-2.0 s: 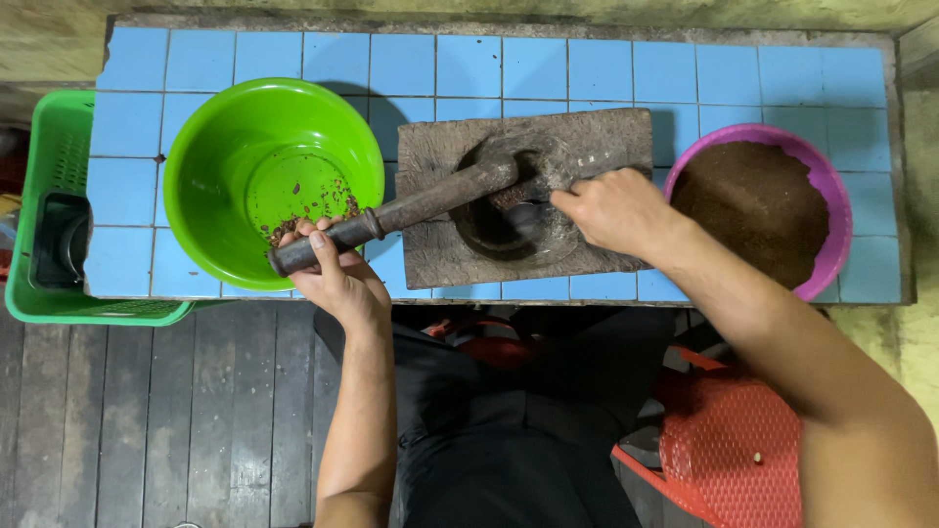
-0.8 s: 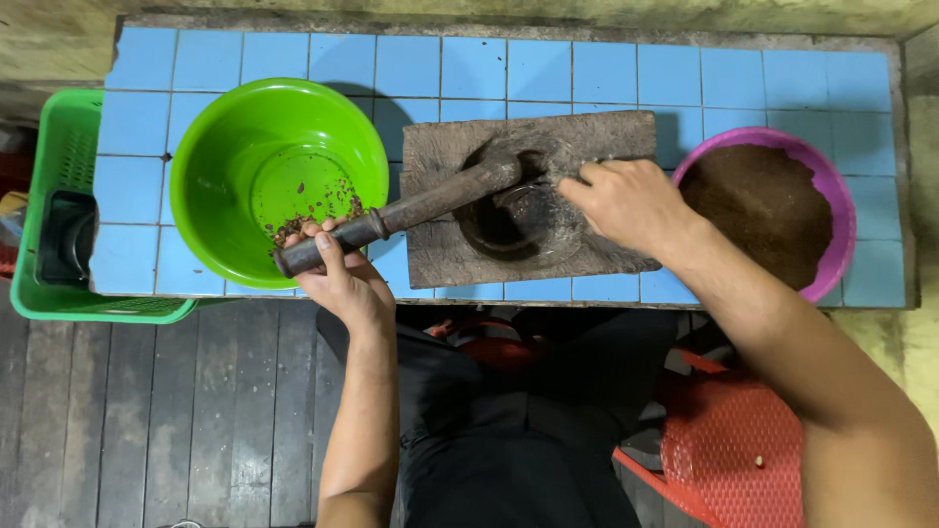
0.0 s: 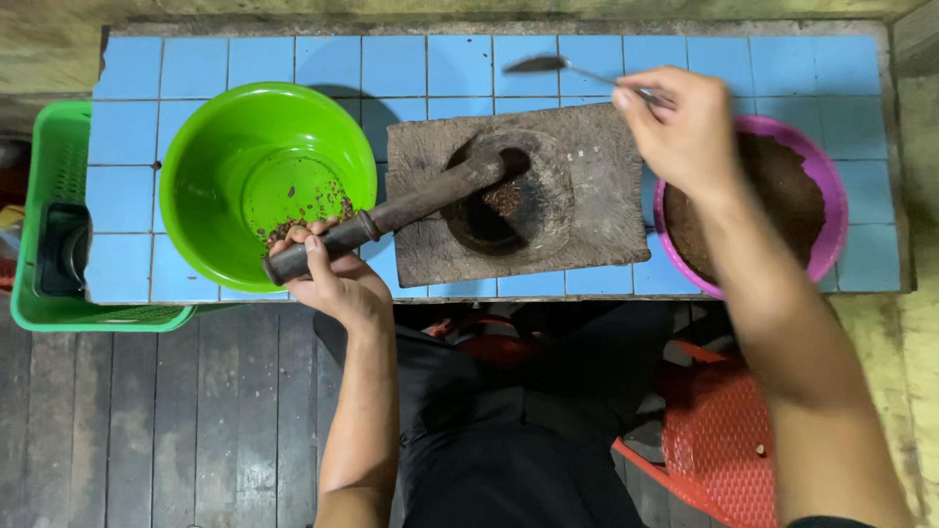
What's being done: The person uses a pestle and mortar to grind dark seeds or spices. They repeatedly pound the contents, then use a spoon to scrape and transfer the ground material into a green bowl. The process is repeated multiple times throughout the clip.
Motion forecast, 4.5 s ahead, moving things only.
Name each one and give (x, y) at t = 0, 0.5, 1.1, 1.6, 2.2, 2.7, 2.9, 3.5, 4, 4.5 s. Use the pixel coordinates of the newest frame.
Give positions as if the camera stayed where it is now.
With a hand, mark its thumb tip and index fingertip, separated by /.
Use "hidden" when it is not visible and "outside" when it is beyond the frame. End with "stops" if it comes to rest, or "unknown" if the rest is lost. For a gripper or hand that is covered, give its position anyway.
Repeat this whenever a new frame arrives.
dark wooden pestle: (386, 217) (429, 217) (550, 239) (502, 227) (529, 230) (503, 224) (509, 221) (489, 244) (501, 242) (510, 231)
metal spoon: (594, 76) (573, 65) (569, 60) (571, 66) (571, 59) (565, 64) stops
left hand: (313, 239)/(286, 247) (345, 181)/(369, 223) (610, 301)/(570, 298) (491, 210)/(473, 245) (540, 232)/(519, 260) (496, 229)/(484, 260) (536, 203)/(513, 239) (477, 260)/(463, 290) (503, 247)/(489, 276) (520, 270)/(500, 290)
right hand: (621, 95)/(615, 83) (594, 90)/(592, 96) (589, 86)/(588, 94) (588, 80)/(590, 91) (591, 82)/(591, 93) (587, 84)/(588, 95) stops

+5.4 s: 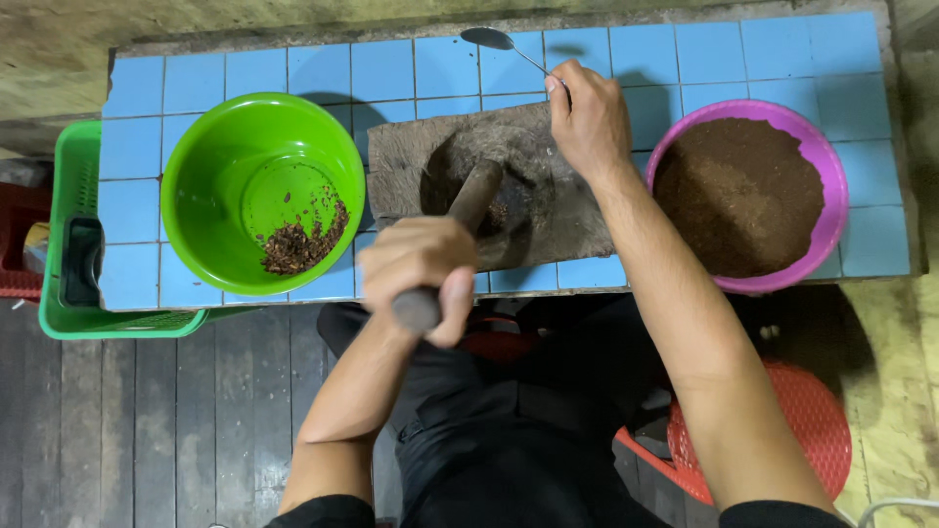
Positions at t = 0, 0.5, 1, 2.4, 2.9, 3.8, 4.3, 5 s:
dark wooden pestle: (461, 223) (450, 236) (464, 218) (437, 237) (465, 209) (458, 203) (436, 242) (450, 231)
left hand: (471, 264)/(452, 285) (458, 230)/(445, 263) (499, 208)/(477, 239) (437, 207)/(435, 244) (492, 182)/(471, 221) (487, 178)/(465, 219) (423, 219)/(424, 258) (453, 215)/(447, 254)

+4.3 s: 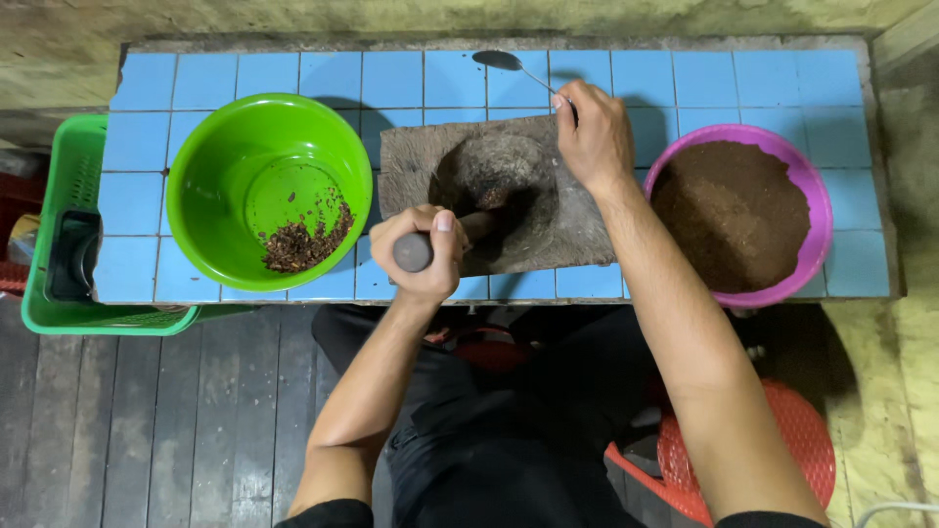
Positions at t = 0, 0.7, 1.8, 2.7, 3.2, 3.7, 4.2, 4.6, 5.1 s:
dark wooden pestle: (455, 233) (467, 225) (467, 238) (468, 233) (478, 210) (469, 235) (485, 213) (465, 231) (484, 199)
left hand: (445, 210)/(442, 249) (471, 209)/(463, 247) (462, 231)/(455, 263) (467, 228)/(466, 264) (464, 226)/(459, 254) (468, 227)/(460, 258) (509, 202)/(487, 230) (451, 216)/(448, 250) (507, 186)/(484, 219)

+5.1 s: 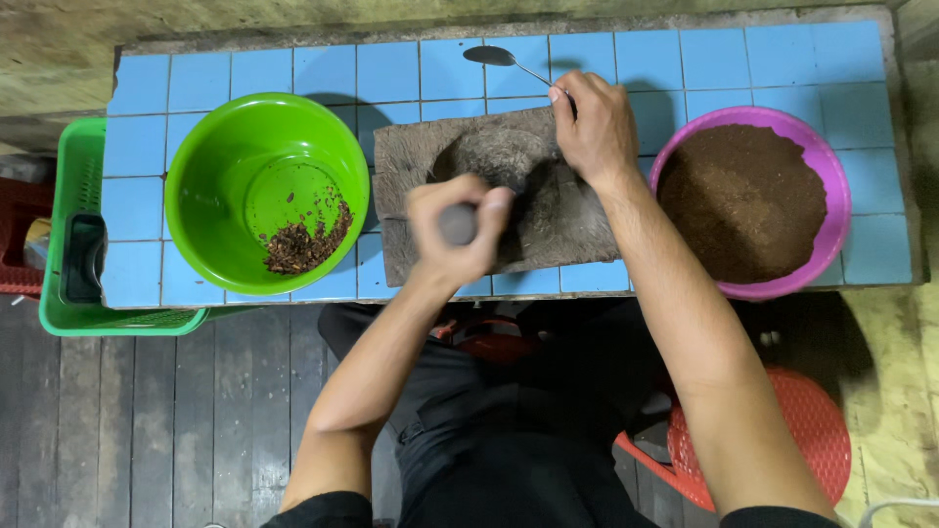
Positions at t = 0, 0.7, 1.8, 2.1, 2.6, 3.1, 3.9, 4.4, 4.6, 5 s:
dark wooden pestle: (472, 210) (442, 235) (462, 227) (476, 245) (456, 227) (475, 218) (470, 231) (455, 238) (477, 219) (441, 235)
left hand: (495, 197)/(474, 230) (421, 225)/(418, 257) (472, 266)/(457, 283) (481, 266)/(467, 286) (479, 222)/(452, 250) (498, 201)/(481, 234) (485, 207)/(471, 242) (490, 232)/(457, 260) (506, 257)/(477, 279) (412, 222)/(419, 242)

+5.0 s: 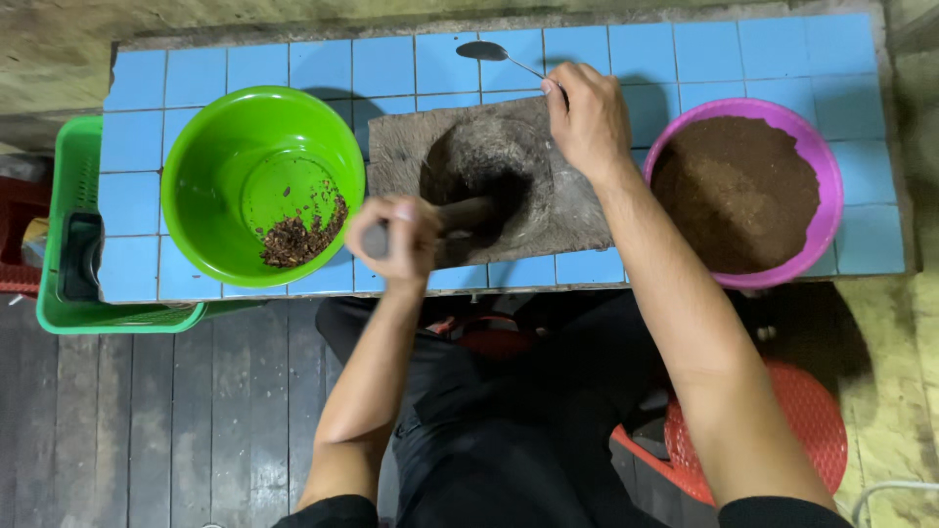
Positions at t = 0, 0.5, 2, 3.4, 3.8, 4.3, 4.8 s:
dark wooden pestle: (434, 220) (389, 227) (379, 222) (369, 206) stops
metal spoon: (525, 67) (540, 147) (548, 218) (539, 178) (539, 179) (537, 176) (527, 165)
left hand: (406, 207)/(413, 227) (266, 216)/(288, 245) (249, 219)/(275, 244) (280, 203)/(265, 209) (279, 211)/(268, 216) (284, 219)/(274, 224) (308, 227)/(273, 230)
right hand: (549, 80)/(551, 92) (555, 160)/(541, 140) (567, 231)/(556, 221) (555, 208)/(544, 191) (560, 213)/(549, 196) (550, 194)/(553, 181) (553, 197)/(541, 188)

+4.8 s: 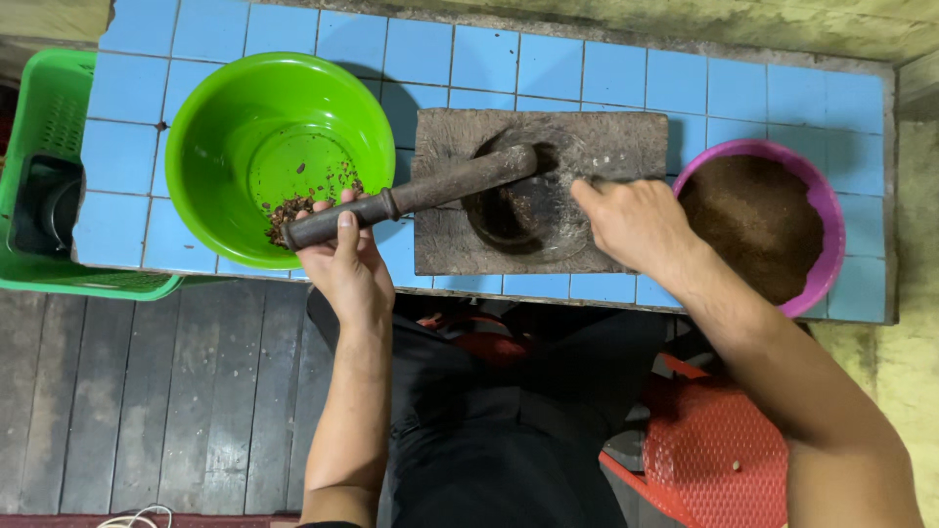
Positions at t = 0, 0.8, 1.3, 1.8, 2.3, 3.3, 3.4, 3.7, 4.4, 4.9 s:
metal spoon: (578, 182) (554, 182) (566, 194) (567, 180) (566, 204) (578, 192) (576, 202) (577, 213) (574, 181) (573, 183)
right hand: (601, 218)/(588, 207) (567, 207)/(564, 202) (583, 205)/(577, 203) (580, 201)/(573, 196) (575, 211)/(562, 210) (594, 208)/(582, 205) (594, 215)/(580, 213) (591, 223)/(587, 224) (591, 203)/(580, 197) (586, 205)/(579, 203)

